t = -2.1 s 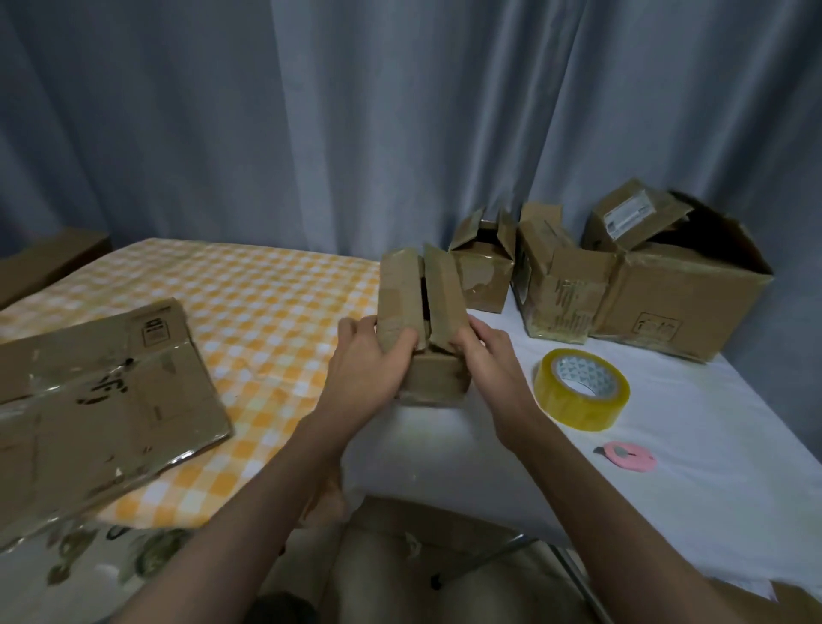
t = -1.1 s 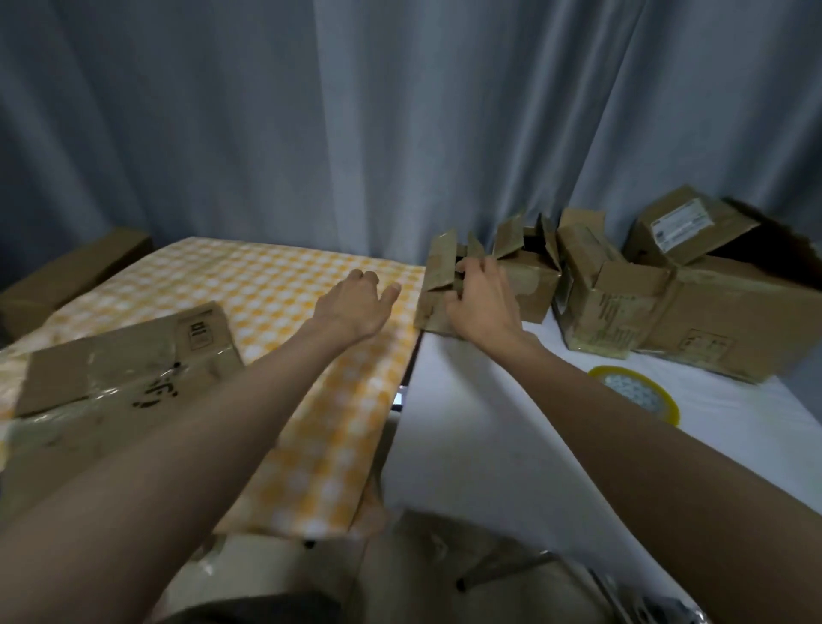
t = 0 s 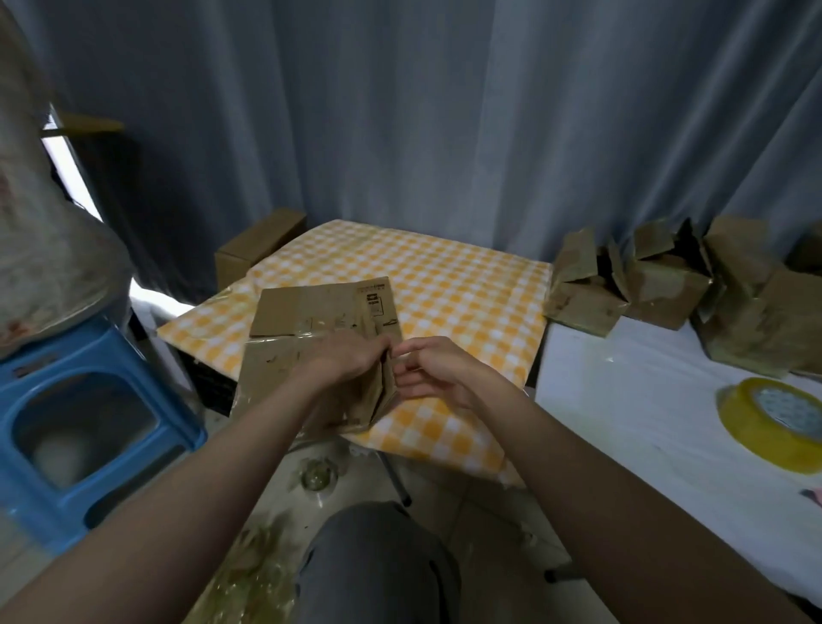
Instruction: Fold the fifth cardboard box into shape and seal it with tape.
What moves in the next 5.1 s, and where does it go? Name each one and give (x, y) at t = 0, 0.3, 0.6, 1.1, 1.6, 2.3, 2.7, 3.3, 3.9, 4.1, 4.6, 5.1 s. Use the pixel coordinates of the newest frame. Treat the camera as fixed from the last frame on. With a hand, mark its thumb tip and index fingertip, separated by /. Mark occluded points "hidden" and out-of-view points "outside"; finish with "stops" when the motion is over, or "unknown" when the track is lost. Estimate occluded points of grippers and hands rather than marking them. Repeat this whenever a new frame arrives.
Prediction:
SF-printed cardboard box: (319, 354) (325, 356) (370, 323) (628, 349) (687, 348) (658, 356) (650, 361) (655, 359) (650, 362) (671, 357) (654, 356) (634, 370)
left hand: (388, 330)/(358, 345) (346, 325)/(339, 344) (369, 254)/(373, 280) (631, 272)/(630, 312) (703, 349)/(609, 227) (657, 249)/(627, 255) (635, 279)/(596, 283) (639, 231)/(624, 235) (654, 234)/(634, 255) (637, 247)/(621, 260) (648, 246)/(637, 250) (600, 284)/(581, 297)
right hand: (412, 363)/(392, 359) (383, 355)/(386, 364) (440, 315)/(436, 315) (792, 324)/(793, 313) outside (782, 368)/outside (790, 347)/outside (815, 343)/outside outside outside outside (800, 351)/(791, 353)

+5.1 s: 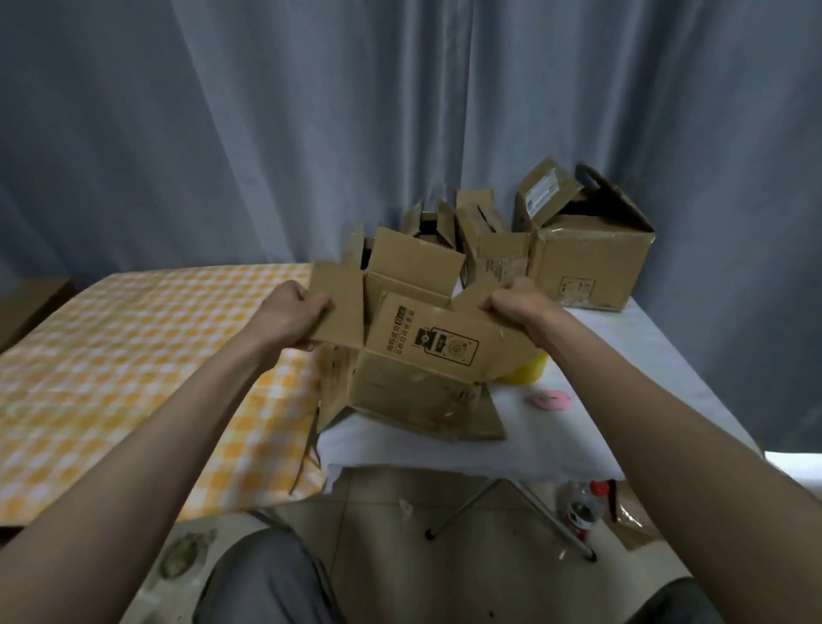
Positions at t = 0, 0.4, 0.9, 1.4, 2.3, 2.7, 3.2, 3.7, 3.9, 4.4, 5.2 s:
SF-printed cardboard box: (411, 345) (405, 352) (398, 354) (396, 352) (380, 366) (387, 368) (392, 366) (407, 365) (415, 369) (423, 369) (424, 365)
yellow tape roll: (527, 369) (527, 369) (527, 369) (527, 369) (527, 369) (527, 369) (527, 369) (527, 369) (527, 369) (527, 369) (530, 300)
left hand: (328, 292)/(317, 308) (346, 315)/(352, 307) (378, 352)/(348, 293) (397, 338)/(359, 231) (304, 255)/(290, 286) (388, 345)/(390, 316) (387, 339)/(358, 301) (403, 330)/(363, 303) (411, 331)/(365, 302) (440, 354)/(439, 320) (465, 381)/(438, 321)
right hand: (487, 300)/(488, 302) (489, 314)/(491, 306) (474, 308)/(483, 300) (474, 314)/(472, 306) (407, 334)/(413, 315) (412, 340)/(420, 317) (417, 338)/(432, 311) (422, 327)/(432, 304) (434, 327)/(439, 302) (472, 313)/(462, 299) (535, 331)/(534, 309)

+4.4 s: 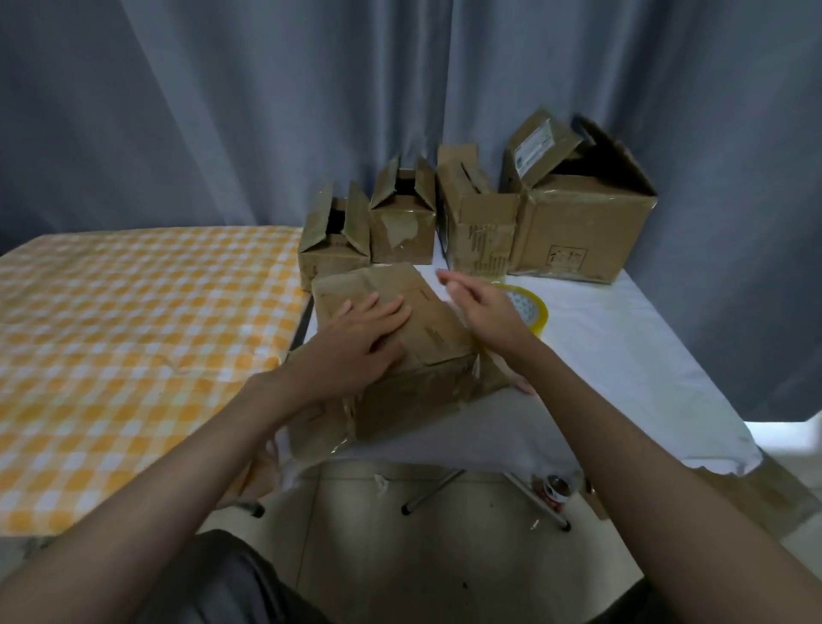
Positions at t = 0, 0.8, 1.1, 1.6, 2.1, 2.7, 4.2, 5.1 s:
SF-printed cardboard box: (392, 354) (393, 349) (394, 346) (384, 354) (384, 354) (384, 354) (384, 354) (381, 376)
yellow tape roll: (523, 311) (514, 276) (488, 261) (478, 255) (470, 270) (469, 249) (441, 278) (430, 293)
left hand: (412, 336)/(412, 296) (440, 366)/(411, 296) (432, 295)/(412, 286) (439, 223)/(451, 202) (442, 219)/(446, 210) (385, 185)/(389, 179) (337, 267)/(345, 268) (344, 324)/(360, 318)
right hand: (451, 287)/(440, 271) (520, 308)/(520, 283) (495, 287)/(490, 267) (490, 277)/(478, 250) (488, 285)/(472, 264) (465, 178)/(478, 224) (458, 276)/(467, 264) (439, 288)/(454, 263)

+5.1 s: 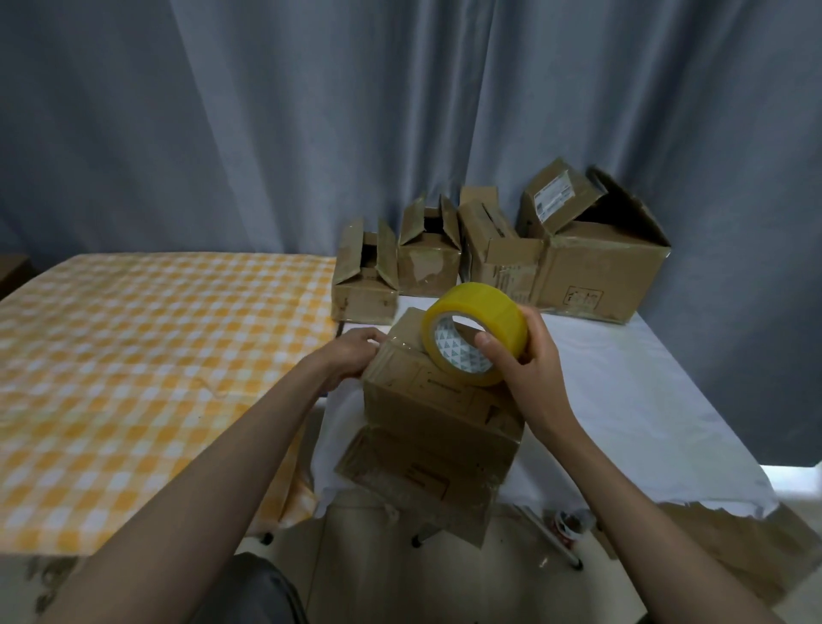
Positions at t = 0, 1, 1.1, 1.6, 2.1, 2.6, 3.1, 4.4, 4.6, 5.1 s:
SF-printed cardboard box: (433, 412) (448, 423) (449, 424) (452, 433) (448, 427) (441, 413) (450, 413) (457, 391) (458, 388) (471, 385)
yellow tape roll: (474, 335) (465, 329) (464, 328) (506, 348) (505, 344) (496, 331) (583, 394) (538, 407) (546, 413) (539, 411)
left hand: (379, 355)/(393, 351) (418, 370)/(425, 325) (420, 375)/(426, 331) (419, 375)/(425, 330) (469, 385)/(452, 331) (457, 376)/(439, 325) (457, 376)/(437, 326) (506, 354)/(446, 321) (504, 358)/(445, 320) (533, 368)/(450, 317)
right hand: (484, 331)/(494, 306) (464, 346)/(488, 301) (469, 345)/(487, 301) (508, 342)/(509, 284) (508, 362)/(524, 346) (506, 347)/(515, 334) (591, 383)/(600, 374) (543, 412)/(558, 400) (549, 418)/(560, 400) (570, 392)/(554, 392)

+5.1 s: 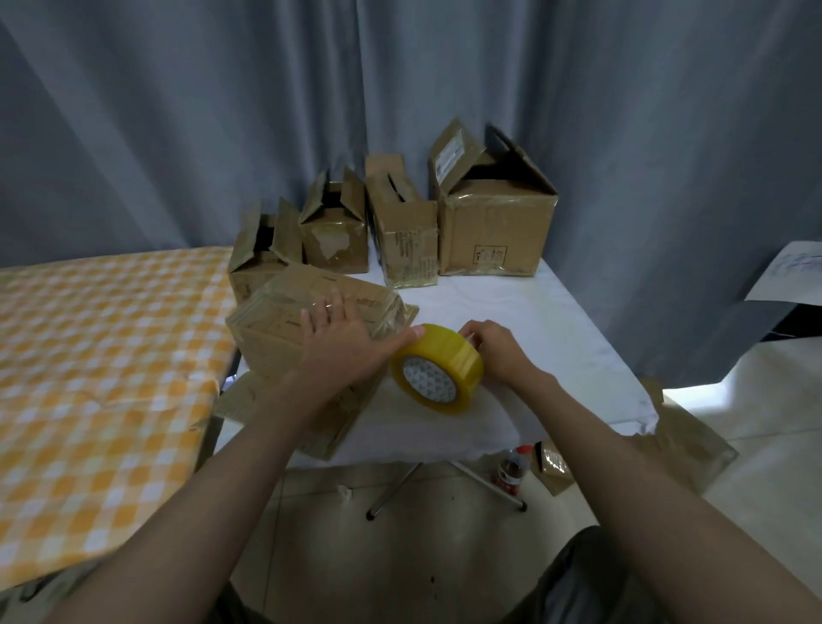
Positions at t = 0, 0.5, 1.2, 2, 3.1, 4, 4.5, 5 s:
yellow tape roll: (437, 369) (440, 369) (443, 374) (442, 374) (463, 384) (460, 375) (438, 367) (447, 362)
small pink cutter: hidden (458, 300) (415, 321) hidden hidden hidden hidden hidden
left hand: (419, 328)/(346, 289) (432, 330)/(347, 288) (436, 332)/(350, 292) (439, 333)/(351, 291) (399, 308)/(356, 288) (441, 323)/(439, 329) (420, 321)/(424, 326) (328, 384)/(339, 307)
right hand: (474, 347)/(460, 349) (458, 305)/(457, 293) (415, 324)/(405, 324) (407, 327)/(410, 337) (451, 326)/(446, 334) (456, 333)/(450, 324) (439, 337)/(437, 327) (437, 386)/(423, 374)

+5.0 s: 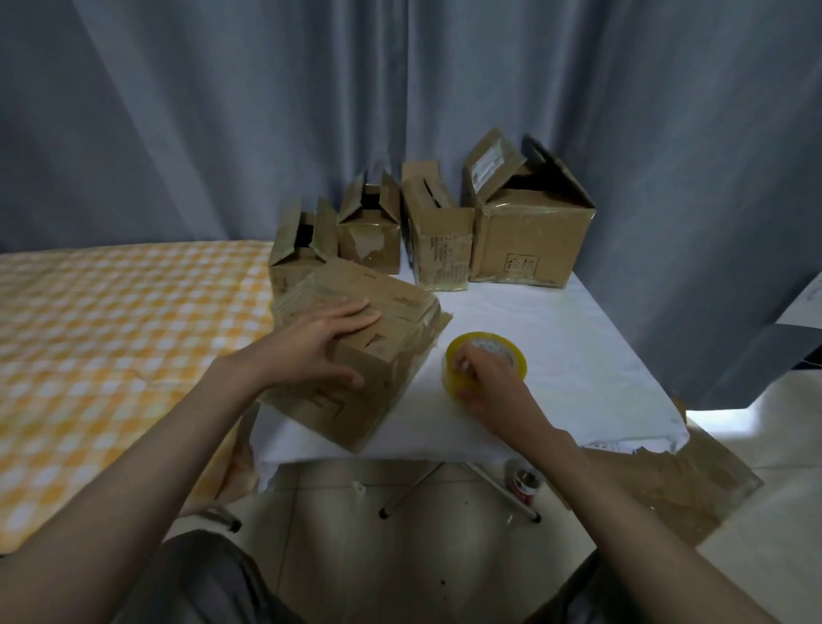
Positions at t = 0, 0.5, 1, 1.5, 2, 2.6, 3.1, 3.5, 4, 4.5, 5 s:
SF-printed cardboard box: (358, 345) (365, 366) (345, 374) (338, 382) (346, 383) (353, 388) stops
yellow tape roll: (484, 364) (489, 366) (489, 366) (489, 366) (482, 368) (494, 357) (494, 381) (508, 393) (490, 394) (477, 386) (468, 425)
left hand: (367, 378)/(379, 305) (377, 322)/(355, 300) (316, 328)/(283, 300) (401, 362)/(383, 309) (413, 353)/(383, 304) (467, 316)/(482, 304) (474, 329)/(478, 327) (456, 314)/(453, 317) (435, 354)/(431, 356) (429, 303)/(425, 304) (394, 261)/(391, 267)
right hand: (469, 388)/(457, 375) (427, 327)/(427, 305) (413, 329)/(410, 302) (412, 328)/(390, 307) (482, 394)/(471, 378) (500, 381)/(494, 357) (499, 386)/(489, 368) (489, 347)/(491, 366) (465, 358)/(476, 367) (489, 354)/(482, 369) (463, 394)/(458, 406)

